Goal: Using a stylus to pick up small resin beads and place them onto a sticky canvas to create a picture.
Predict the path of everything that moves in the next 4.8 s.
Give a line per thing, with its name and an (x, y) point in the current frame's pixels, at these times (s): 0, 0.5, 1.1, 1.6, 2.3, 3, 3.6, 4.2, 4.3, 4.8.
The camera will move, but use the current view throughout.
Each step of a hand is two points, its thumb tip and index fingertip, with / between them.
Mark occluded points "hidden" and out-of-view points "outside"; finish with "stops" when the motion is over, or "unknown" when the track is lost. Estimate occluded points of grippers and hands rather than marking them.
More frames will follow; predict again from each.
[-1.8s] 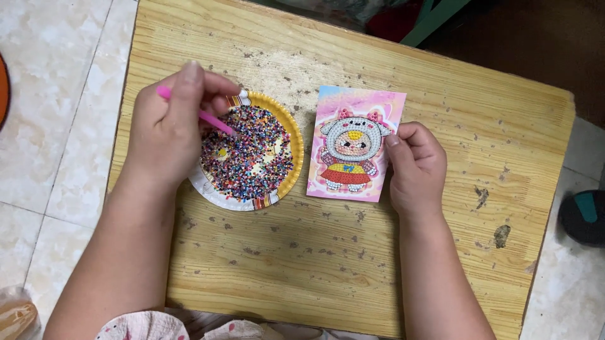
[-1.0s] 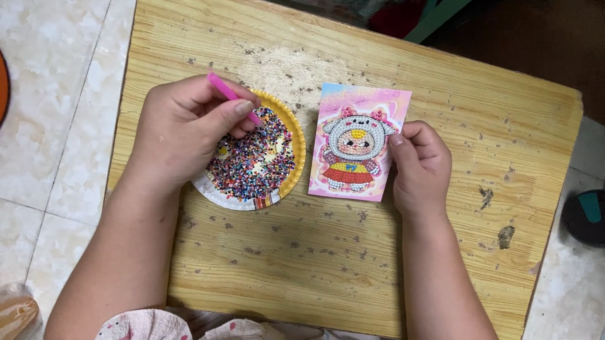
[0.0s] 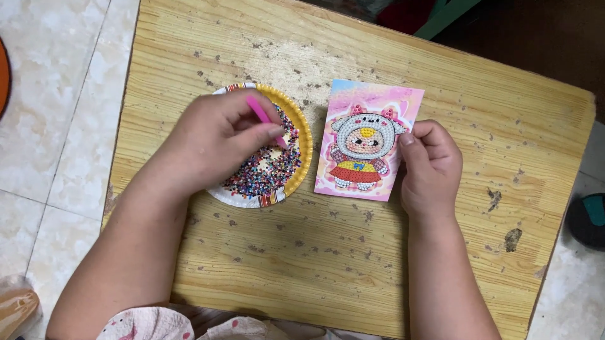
pink stylus pen: (267, 121) (263, 118) (278, 143) (281, 138) (262, 114) (253, 101) (259, 115) (247, 102) (247, 98) (235, 91)
left hand: (280, 131)/(278, 129) (274, 126)/(274, 123) (287, 152)/(282, 157) (291, 150)/(289, 149) (275, 123)/(276, 120) (268, 106)/(271, 103) (270, 119)/(271, 124) (262, 103)/(261, 113) (262, 101)/(263, 103) (248, 91)/(252, 100)

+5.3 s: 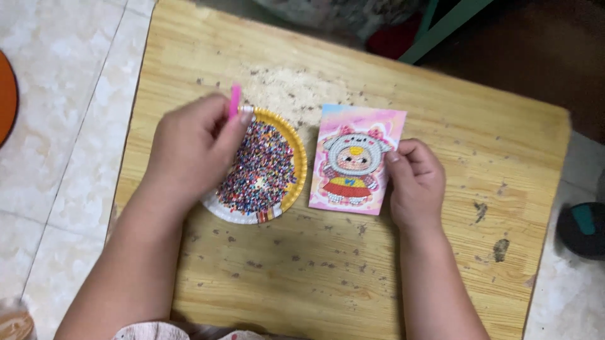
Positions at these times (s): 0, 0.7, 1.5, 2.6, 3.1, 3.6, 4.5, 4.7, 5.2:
pink stylus pen: (233, 106) (276, 169) (277, 179) (267, 121) (260, 115) (256, 119) (208, 98) (192, 88) (212, 97)
left hand: (246, 115)/(227, 140) (274, 175)/(253, 177) (277, 189)/(262, 193) (266, 130)/(275, 145) (260, 120)/(268, 149) (269, 126)/(276, 136) (220, 101)/(220, 89) (204, 89)/(204, 83) (224, 96)/(228, 99)

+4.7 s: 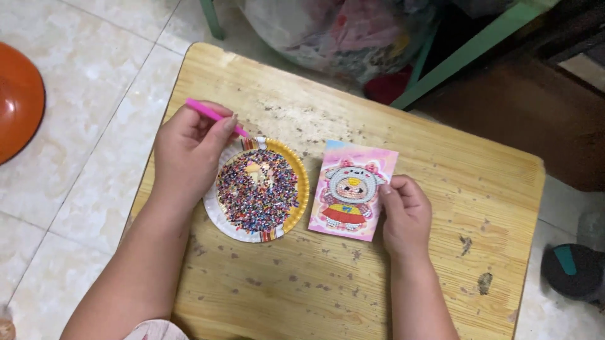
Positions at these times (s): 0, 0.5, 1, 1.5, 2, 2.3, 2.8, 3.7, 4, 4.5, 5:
pink stylus pen: (219, 118) (234, 127) (242, 133) (246, 135) (252, 139) (274, 157) (256, 146) (236, 131) (237, 129) (225, 135) (238, 140)
left hand: (230, 119)/(230, 114) (245, 127)/(248, 129) (254, 136)/(254, 136) (258, 141)/(261, 137) (267, 145)/(267, 145) (276, 165)/(268, 167) (261, 153)/(248, 165) (247, 138)/(247, 148) (250, 141)/(255, 135) (238, 127)/(239, 149) (249, 140)/(248, 146)

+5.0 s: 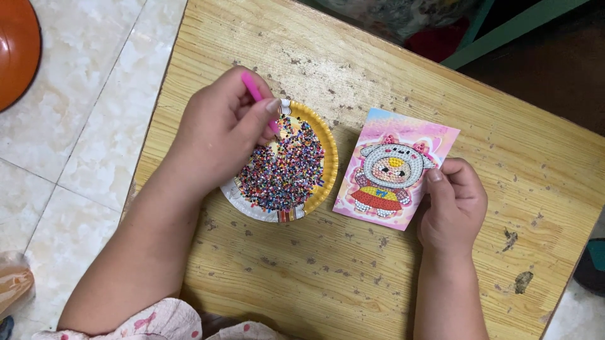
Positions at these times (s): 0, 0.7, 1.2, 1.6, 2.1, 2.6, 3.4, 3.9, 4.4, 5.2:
pink stylus pen: (261, 103) (272, 111) (324, 155) (360, 203) (367, 203) (366, 201) (334, 156) (310, 146) (197, 98) (214, 108)
pink cartoon diamond painting card: (395, 169) (394, 170) (382, 171) (375, 173) (375, 172) (376, 172) (373, 170) (376, 170) (380, 169) (384, 168)
left hand: (273, 104)/(272, 111) (285, 114)/(281, 117) (335, 167)/(337, 153) (372, 211)/(379, 195) (378, 210)/(384, 194) (378, 206)/(381, 194) (342, 156)/(341, 158) (317, 130)/(315, 138) (192, 74)/(222, 101) (224, 104)/(225, 109)
right hand: (434, 171)/(432, 172) (433, 172)/(432, 171) (421, 171)/(420, 177) (413, 171)/(414, 182) (411, 170)/(413, 181) (411, 169)/(413, 180) (413, 167)/(411, 174) (415, 166)/(413, 174) (420, 166)/(417, 175) (423, 166)/(422, 169)

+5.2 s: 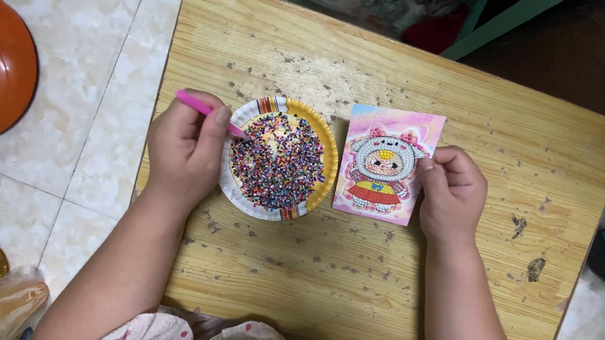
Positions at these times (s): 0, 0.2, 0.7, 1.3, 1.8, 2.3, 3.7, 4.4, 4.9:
pink stylus pen: (212, 114) (211, 114) (265, 151) (192, 117) (223, 129) (242, 137) (377, 193) (375, 185) (377, 180)
left hand: (222, 110)/(223, 115) (219, 109)/(225, 120) (272, 161)/(260, 153) (207, 119)/(225, 123) (235, 121)/(239, 134) (256, 134)/(256, 141) (384, 195)/(393, 182) (385, 188)/(391, 177) (385, 183)/(390, 173)
right hand: (427, 161)/(425, 164) (427, 162)/(426, 165) (428, 162)/(426, 168) (429, 162)/(428, 165) (428, 161)/(429, 162) (428, 161)/(428, 166) (414, 160)/(413, 168) stops

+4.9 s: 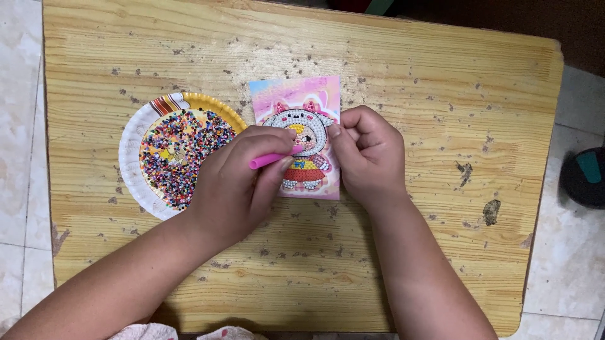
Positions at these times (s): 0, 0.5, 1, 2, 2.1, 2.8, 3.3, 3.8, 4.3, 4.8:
pink stylus pen: (276, 157) (260, 146) (256, 139) (271, 148) (274, 150) (253, 103) (269, 89) (267, 65) outside (37, 78)
pink cartoon diamond painting card: (299, 138) (284, 150) (284, 150) (284, 150) (284, 150) (284, 150) (293, 152) (306, 151) (302, 118) (309, 112)
left hand: (285, 158)/(289, 147) (271, 149)/(270, 137) (270, 149)/(262, 134) (281, 154)/(280, 142) (284, 159)/(283, 145) (256, 112)/(256, 99) (260, 125)/(257, 96) (281, 111)/(283, 108) outside/(128, 6) (12, 54)/(43, 73)
right hand: (333, 126)/(334, 135) (319, 137)/(315, 121) (318, 145)/(313, 150) (319, 151)/(311, 152) (323, 152)/(313, 155) (337, 123)/(333, 120) (344, 124)/(339, 110) (364, 113)/(361, 77) (337, 130)/(327, 118) (342, 123)/(337, 113)

